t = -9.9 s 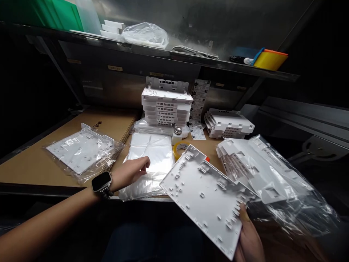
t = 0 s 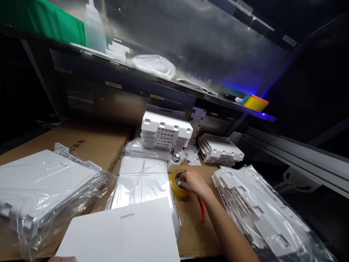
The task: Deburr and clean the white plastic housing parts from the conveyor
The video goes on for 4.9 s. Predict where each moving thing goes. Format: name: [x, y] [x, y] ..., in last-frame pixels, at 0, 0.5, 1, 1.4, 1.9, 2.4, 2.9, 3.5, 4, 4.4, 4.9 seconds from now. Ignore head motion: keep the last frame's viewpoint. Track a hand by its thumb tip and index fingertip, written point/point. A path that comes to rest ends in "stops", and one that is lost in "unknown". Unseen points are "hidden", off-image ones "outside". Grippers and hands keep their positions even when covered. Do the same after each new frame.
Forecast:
white HUAWEI plastic housing: hidden hidden hidden [126, 260] outside outside outside outside [149, 261] [147, 259] [159, 242]
small white wipe: [181, 183] [188, 150] [176, 156] [150, 215] [147, 242] [149, 243] [149, 243] [157, 238] [255, 220] [228, 212] [221, 203]
right hand: [180, 183]/[181, 181] [187, 149]/[186, 149] [179, 155]/[177, 156] [150, 214]/[149, 213] [144, 243]/[142, 245] [147, 247]/[142, 249] [149, 245]/[143, 247] [153, 237]/[156, 242] [253, 216]/[246, 218] [227, 210]/[226, 207] [218, 206]/[214, 202]

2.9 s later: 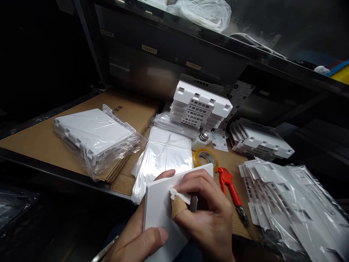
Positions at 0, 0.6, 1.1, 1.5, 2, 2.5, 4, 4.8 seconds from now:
white HUAWEI plastic housing: [169, 216] [168, 211] [176, 210] [173, 208] [185, 200] [183, 193] [181, 183] [176, 178]
small white wipe: [180, 196] [189, 194] [310, 221] [267, 201] [258, 190] [259, 186] [213, 179] [206, 173]
left hand: [168, 219]/[173, 174] [159, 216]/[154, 178] [134, 199]/[154, 169] [132, 196]/[154, 174] [159, 201]/[157, 183] unknown
right hand: [178, 197]/[176, 196] [184, 193]/[189, 196] [308, 216]/[293, 215] [268, 199]/[265, 196] [255, 191]/[248, 187] [261, 189]/[256, 183] [214, 184]/[210, 183] [211, 176]/[207, 176]

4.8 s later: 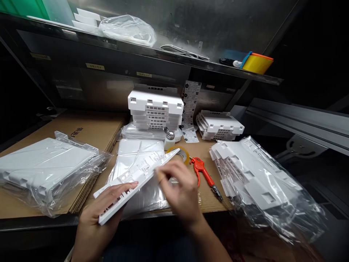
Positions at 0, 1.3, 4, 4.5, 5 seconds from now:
white HUAWEI plastic housing: [137, 183] [132, 183] [113, 186] [122, 207] [132, 244]
small white wipe: [157, 170] [152, 167] [173, 161] [173, 161] hidden
white sponge block: hidden hidden hidden [200, 153] [127, 197]
left hand: [129, 199]/[135, 189] [122, 200]/[128, 189] [77, 191]/[83, 191] [98, 201]/[98, 205] [95, 209]/[120, 199]
right hand: [162, 171]/[157, 172] [153, 174]/[146, 175] unknown

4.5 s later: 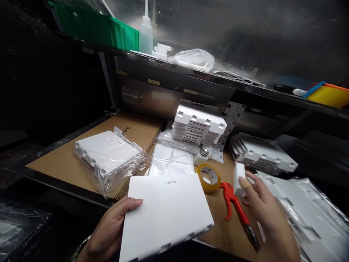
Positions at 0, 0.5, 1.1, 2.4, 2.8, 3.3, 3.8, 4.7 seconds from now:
white HUAWEI plastic housing: [165, 213] [175, 258] outside [182, 254] [187, 260] outside [191, 261] outside
white sponge block: [239, 180] [179, 209] [190, 218] [225, 195] [191, 205] [192, 209] [203, 191] [196, 227]
left hand: [146, 199]/[146, 202] [156, 208]/[160, 202] [161, 208]/[164, 206] [156, 194]/[163, 199] [171, 204]/[173, 209] [171, 200]/[177, 212] [173, 202]/[177, 214] [168, 203]/[173, 216]
right hand: [235, 179]/[238, 170] [187, 225]/[173, 210] [201, 230]/[185, 220] [228, 212]/[222, 193] [200, 220]/[189, 209] [199, 222]/[188, 213] [207, 207]/[198, 196] [206, 246]/[194, 222]

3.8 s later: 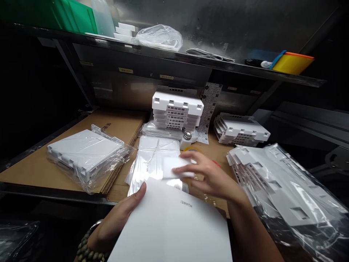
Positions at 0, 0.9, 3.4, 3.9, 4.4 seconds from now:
white HUAWEI plastic housing: [172, 227] [163, 230] hidden [148, 172] [151, 176]
small white wipe: hidden hidden [193, 158] [197, 148] [128, 223]
white sponge block: [177, 167] [171, 198] [211, 136] stops
right hand: [184, 181]/[175, 173] [184, 212]/[172, 195] [191, 155]/[190, 159] [193, 153]/[194, 152] [125, 238]/[124, 224]

